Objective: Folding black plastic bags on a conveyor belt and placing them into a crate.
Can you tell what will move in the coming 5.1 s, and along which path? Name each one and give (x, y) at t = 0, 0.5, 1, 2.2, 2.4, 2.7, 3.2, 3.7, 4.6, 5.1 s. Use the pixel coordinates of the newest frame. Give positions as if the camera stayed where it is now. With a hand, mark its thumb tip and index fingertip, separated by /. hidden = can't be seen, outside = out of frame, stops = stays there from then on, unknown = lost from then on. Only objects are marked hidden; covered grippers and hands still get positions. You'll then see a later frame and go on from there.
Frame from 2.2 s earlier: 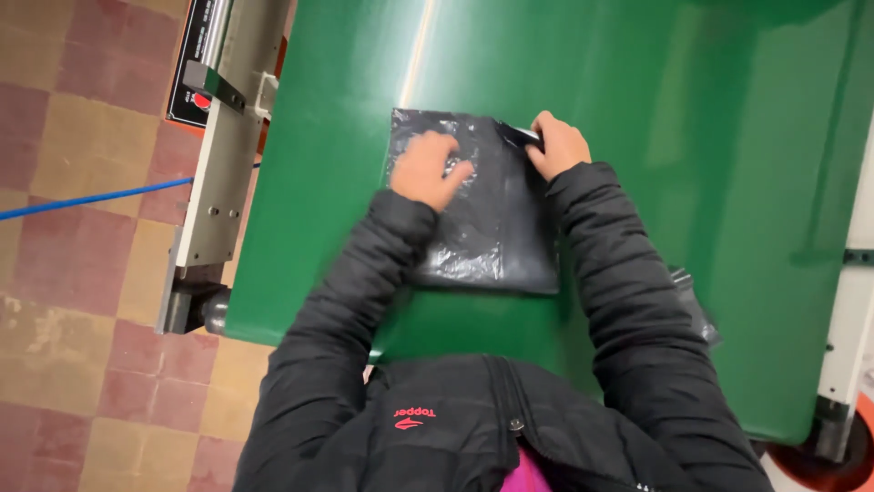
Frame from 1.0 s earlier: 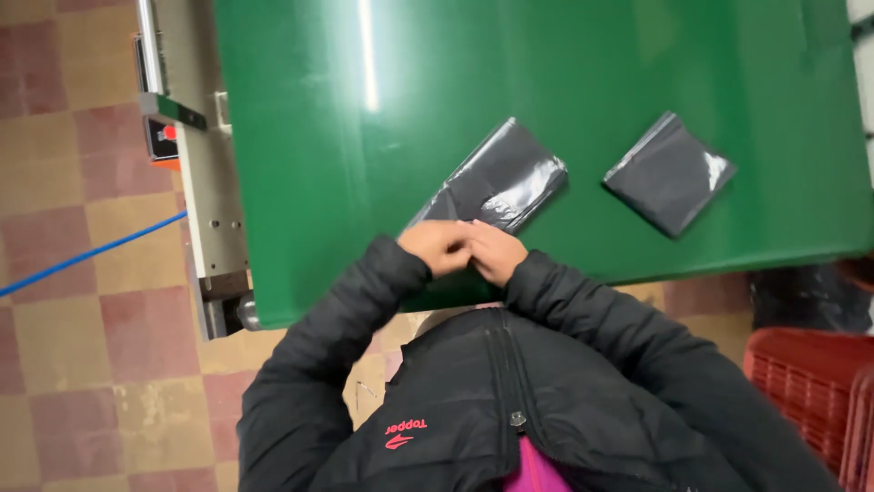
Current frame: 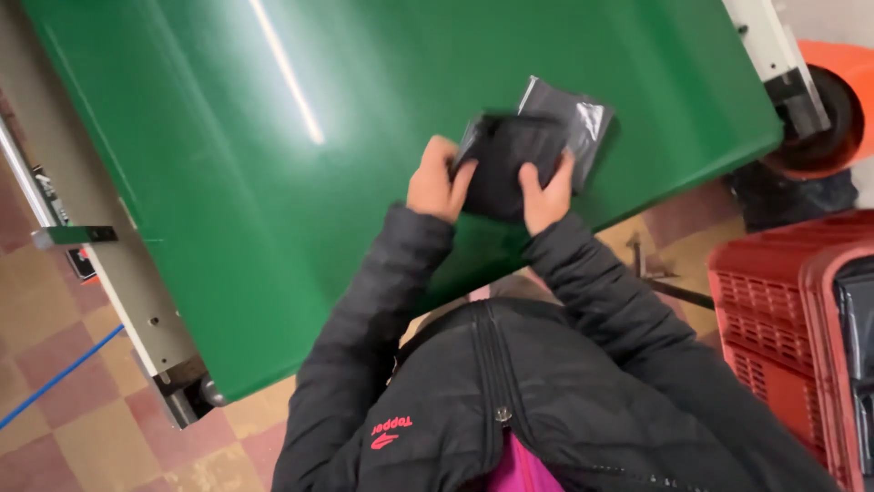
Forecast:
black plastic bag: (508, 165) (535, 142) (671, 189) (870, 374) (855, 368) outside hidden hidden hidden hidden
black plastic bag: (571, 126) (532, 141) (652, 186) (847, 367) (836, 362) hidden hidden hidden hidden hidden
black plastic bag: hidden hidden hidden hidden hidden hidden outside (470, 55) (486, 26) (458, 94)
left hand: (470, 163)/(453, 159) (527, 126)/(498, 110) (640, 191)/(654, 174) (622, 272)/(630, 252) (581, 252)/(584, 230) (543, 240)/(524, 228) (500, 240)/(481, 244) (492, 242)/(485, 185) (476, 236)/(478, 221) (370, 77)/(364, 71)
right hand: (524, 169)/(556, 143) (559, 142)/(596, 106) (681, 209)/(782, 160) outside (837, 383)/(852, 352) outside (569, 219)/(573, 191) (588, 130)/(632, 100) (634, 115)/(622, 103) (525, 30)/(543, 24)

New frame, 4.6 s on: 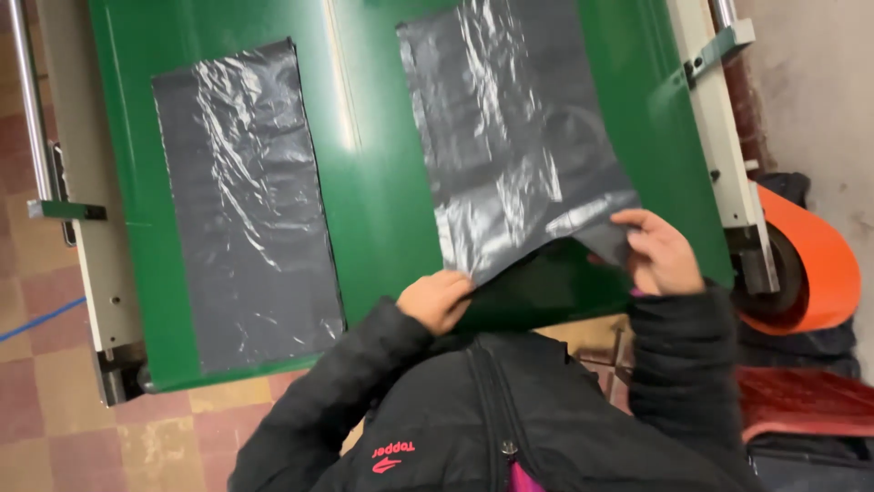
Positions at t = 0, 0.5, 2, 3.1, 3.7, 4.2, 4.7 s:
black plastic bag: (516, 137) (478, 172) (497, 214) (533, 205) (512, 215) stops
black plastic bag: (249, 208) (249, 208) (249, 208) (249, 208) (196, 228) (191, 264) (241, 221)
left hand: (464, 305)/(469, 291) (398, 126)/(393, 117) (454, 270)/(447, 253) (495, 187)/(470, 182) (311, 328)/(284, 298) (282, 344)/(262, 326) (194, 266)/(194, 261)
right hand: (636, 230)/(627, 215) (554, 119)/(571, 117) (566, 235)/(558, 224) (560, 221)/(568, 214) (316, 330)/(297, 285) (301, 321)/(282, 305) (382, 216)/(387, 211)

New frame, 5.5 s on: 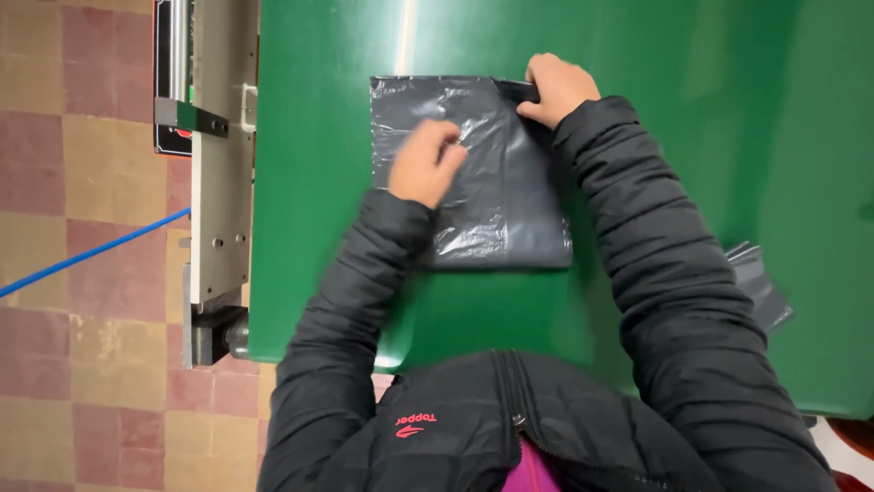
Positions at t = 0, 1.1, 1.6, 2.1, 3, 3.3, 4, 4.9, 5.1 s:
black plastic bag: (755, 287) (755, 287) (755, 287) (755, 287) (734, 266) outside outside hidden hidden
black plastic bag: (472, 175) (511, 308) (529, 264) (653, 326) (760, 282) outside outside hidden hidden
left hand: (451, 140)/(444, 127) (454, 315)/(452, 306) (489, 221)/(466, 218) (588, 280)/(584, 269) (708, 231)/(684, 203) (823, 372)/(852, 365) (832, 428)/(850, 423) (754, 341)/(769, 325) (729, 334)/(765, 304)
right hand: (519, 110)/(535, 82) (477, 329)/(462, 308) (529, 270)/(524, 253) (631, 285)/(663, 270) (760, 272)/(803, 258) (845, 391)/outside outside unknown

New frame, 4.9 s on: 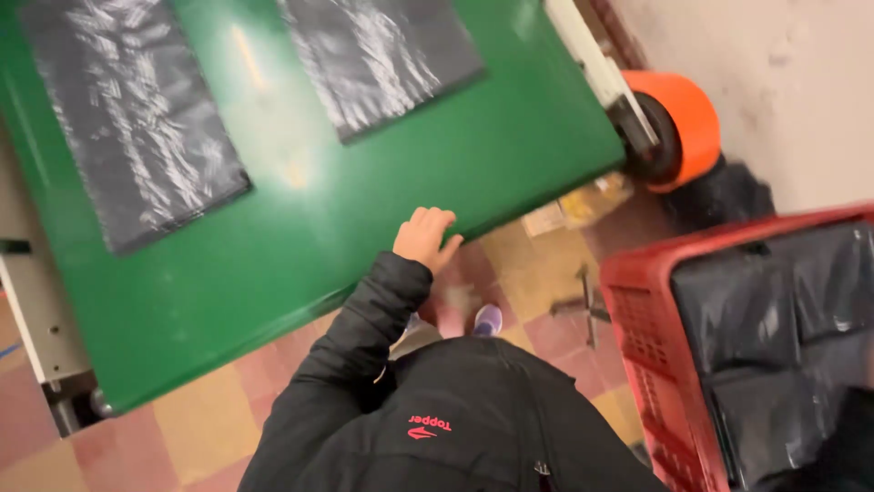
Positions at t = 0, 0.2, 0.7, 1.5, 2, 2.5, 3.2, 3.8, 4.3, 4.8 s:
black plastic bag: (380, 55) (380, 55) (401, 79) (395, 133) (417, 167) (415, 163) (438, 184) (460, 178) (469, 186) (501, 183)
black plastic bag: (134, 109) (134, 109) (134, 109) (134, 109) (134, 109) (134, 109) (134, 109) (134, 109) (134, 109) (137, 266)
left hand: (460, 240)/(453, 221) (446, 246)/(434, 206) (440, 254)/(426, 207) (406, 268)/(404, 258) (342, 122)/(334, 122) (425, 177)/(414, 152) (392, 229)/(358, 201) (442, 222)/(439, 226) (414, 178)/(398, 185) (296, 325)/(251, 301)

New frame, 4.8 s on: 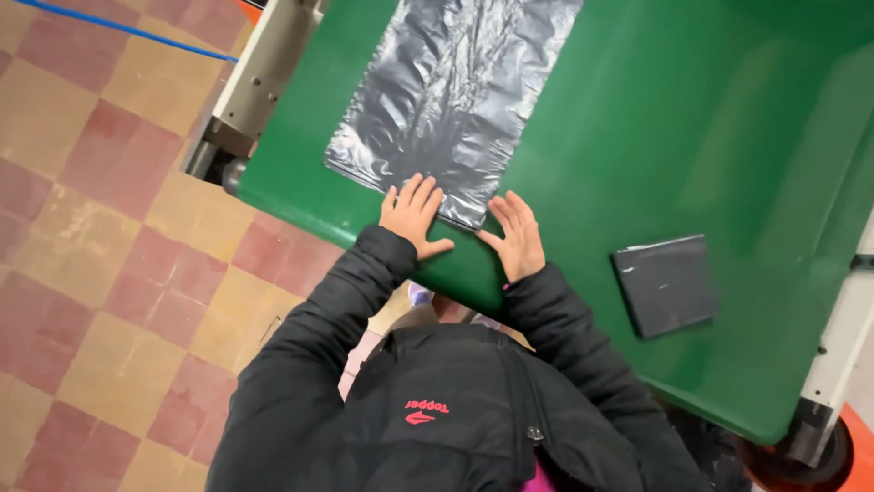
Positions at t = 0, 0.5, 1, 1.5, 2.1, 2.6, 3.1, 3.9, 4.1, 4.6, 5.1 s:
black plastic bag: (665, 286) (665, 286) (665, 286) (665, 286) (665, 286) (665, 286) (665, 286) (665, 286) (682, 281) (669, 262) (725, 483)
black plastic bag: (453, 96) (451, 102) (492, 146) (491, 143) (483, 159) (486, 165) (505, 196) (691, 293) (697, 289) (676, 266) outside
left hand: (450, 240)/(438, 187) (428, 215)/(426, 211) (453, 73)/(450, 66) (470, 59)/(460, 41) (389, 85)/(424, 101) (413, 183)/(413, 178) (478, 175)/(473, 180) (692, 260)/(682, 245) (707, 259)/(703, 244) (696, 258)/(683, 233) outside
right hand: (531, 216)/(511, 192) (467, 231)/(464, 216) (580, 143)/(594, 153) (553, 109)/(573, 93) (525, 200)/(521, 187) (477, 210)/(479, 183) (513, 230)/(509, 219) (717, 307)/(755, 319) (732, 304)/(773, 314) (728, 308)/(765, 305) outside

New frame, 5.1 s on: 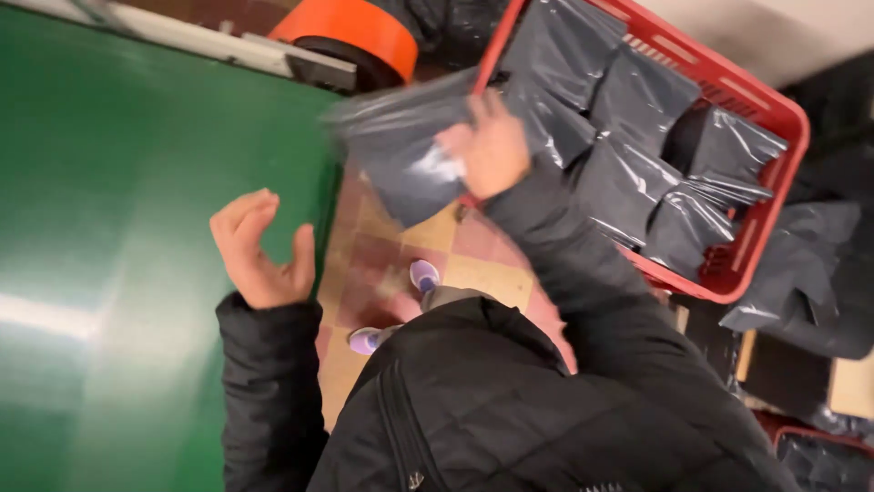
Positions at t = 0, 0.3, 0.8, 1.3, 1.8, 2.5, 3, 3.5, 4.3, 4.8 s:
black plastic bag: (407, 148) (759, 124) (696, 119) hidden hidden hidden hidden hidden hidden hidden
black plastic bag: (407, 148) (763, 119) (700, 114) hidden hidden hidden hidden hidden hidden hidden
black plastic bag: hidden hidden hidden outside (81, 225) (57, 281) (91, 232) (108, 226) (121, 250) (145, 239)
left hand: (300, 222)/(273, 206) (336, 213)/(319, 198) (311, 229)/(289, 216) (285, 269)/(279, 287) (279, 302)/(215, 286) (241, 352)/(236, 345) outside (3, 279)/outside (85, 339)/(93, 313) (207, 305)/(207, 300)
right hand: (457, 141)/(460, 118) (782, 117)/(803, 94) (721, 120)/(746, 85) unknown

